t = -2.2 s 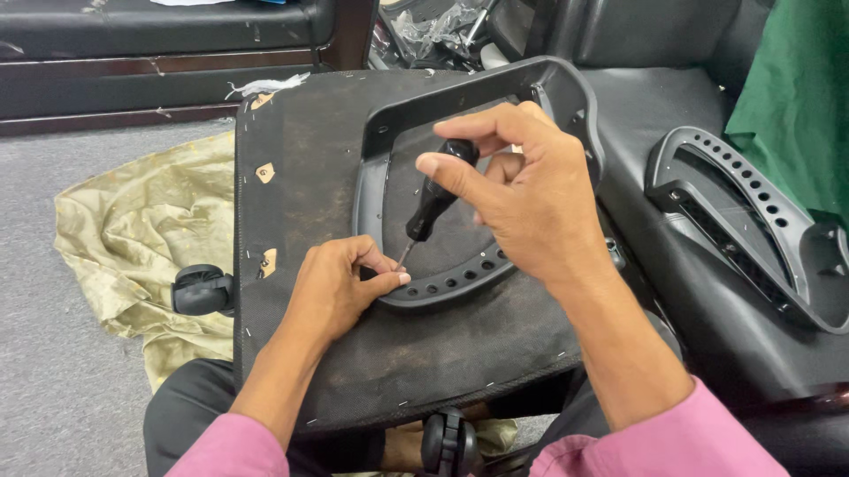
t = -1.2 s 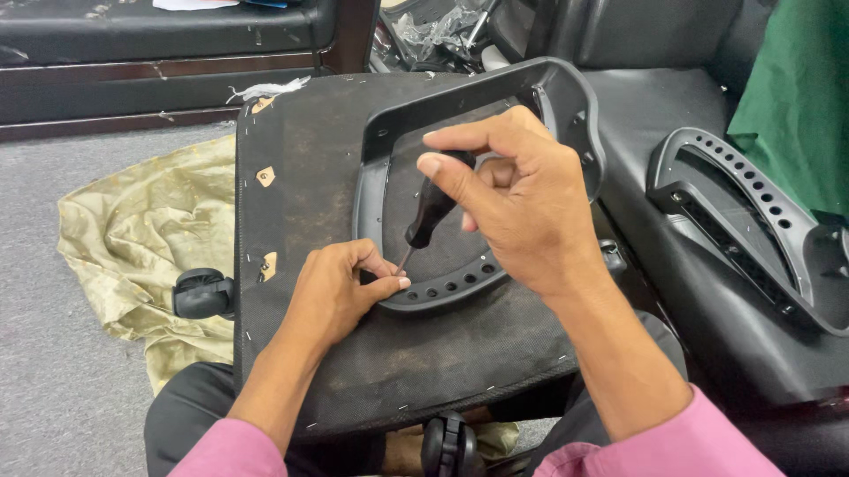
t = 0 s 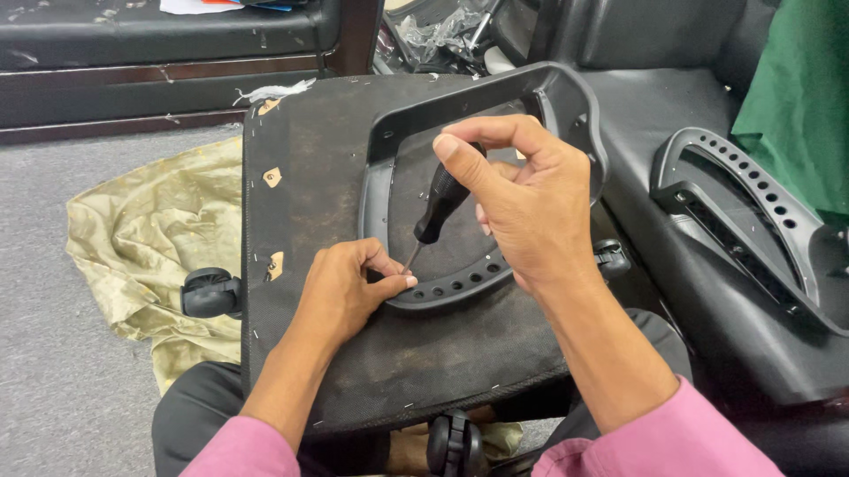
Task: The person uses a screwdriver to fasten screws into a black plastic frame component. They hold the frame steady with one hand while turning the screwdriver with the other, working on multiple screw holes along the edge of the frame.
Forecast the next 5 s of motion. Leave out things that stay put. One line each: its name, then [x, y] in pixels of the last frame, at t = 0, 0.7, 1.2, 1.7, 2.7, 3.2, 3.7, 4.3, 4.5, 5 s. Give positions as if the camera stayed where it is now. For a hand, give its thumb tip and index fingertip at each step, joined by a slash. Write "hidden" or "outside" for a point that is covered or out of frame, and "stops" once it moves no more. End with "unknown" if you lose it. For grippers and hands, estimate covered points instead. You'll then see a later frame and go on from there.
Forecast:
right hand: [453, 150]/[456, 141] [448, 150]/[453, 134] [449, 165]/[437, 124] [466, 157]/[449, 141] [450, 165]/[438, 142] [448, 175]/[470, 152] [446, 165]/[448, 144] [439, 167]/[437, 129] [443, 168]/[450, 152] [443, 176]/[436, 137]

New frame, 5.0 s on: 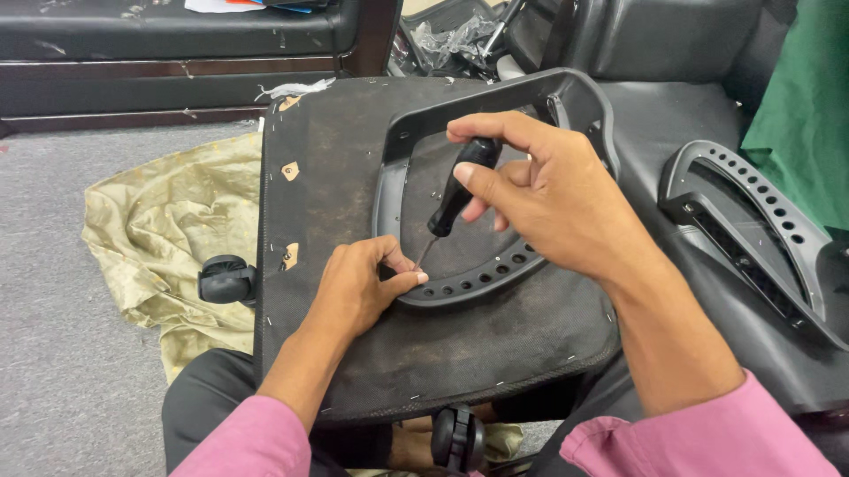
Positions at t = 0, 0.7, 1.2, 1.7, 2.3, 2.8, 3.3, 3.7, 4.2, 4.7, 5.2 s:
black-handled screwdriver: [454, 203] [468, 213] [471, 209] [476, 215] [482, 218] [472, 215] [481, 224] [480, 223] [487, 230] [482, 219] [481, 225]
right hand: [457, 177]/[451, 139] [468, 175]/[481, 174] [464, 181]/[475, 166] [474, 199]/[483, 188] [472, 207]/[493, 159] [476, 197]/[479, 179] [503, 196]/[534, 206] [507, 199]/[542, 187] [509, 198]/[536, 224] [482, 215]/[483, 166] [492, 211]/[495, 188]

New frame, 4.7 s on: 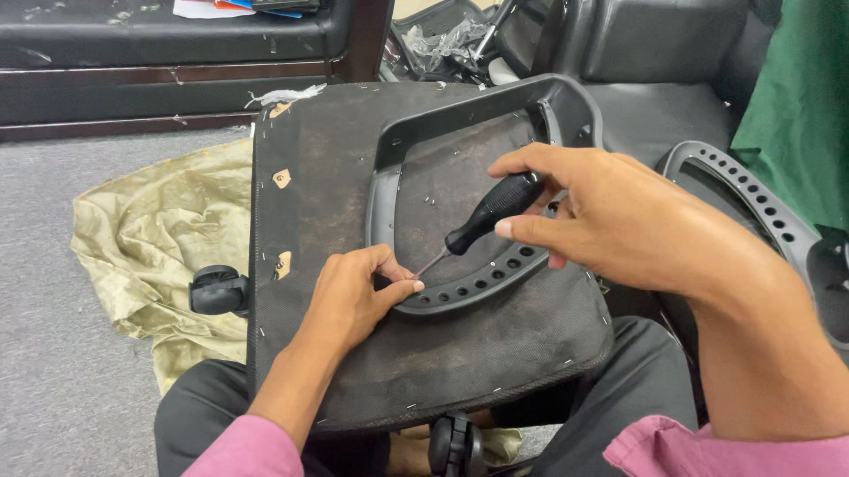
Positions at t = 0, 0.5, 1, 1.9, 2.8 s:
right hand: [478, 221]/[479, 171] [489, 216]/[491, 192] [514, 208]/[557, 222] [512, 182]/[559, 216] [501, 203]/[530, 217]

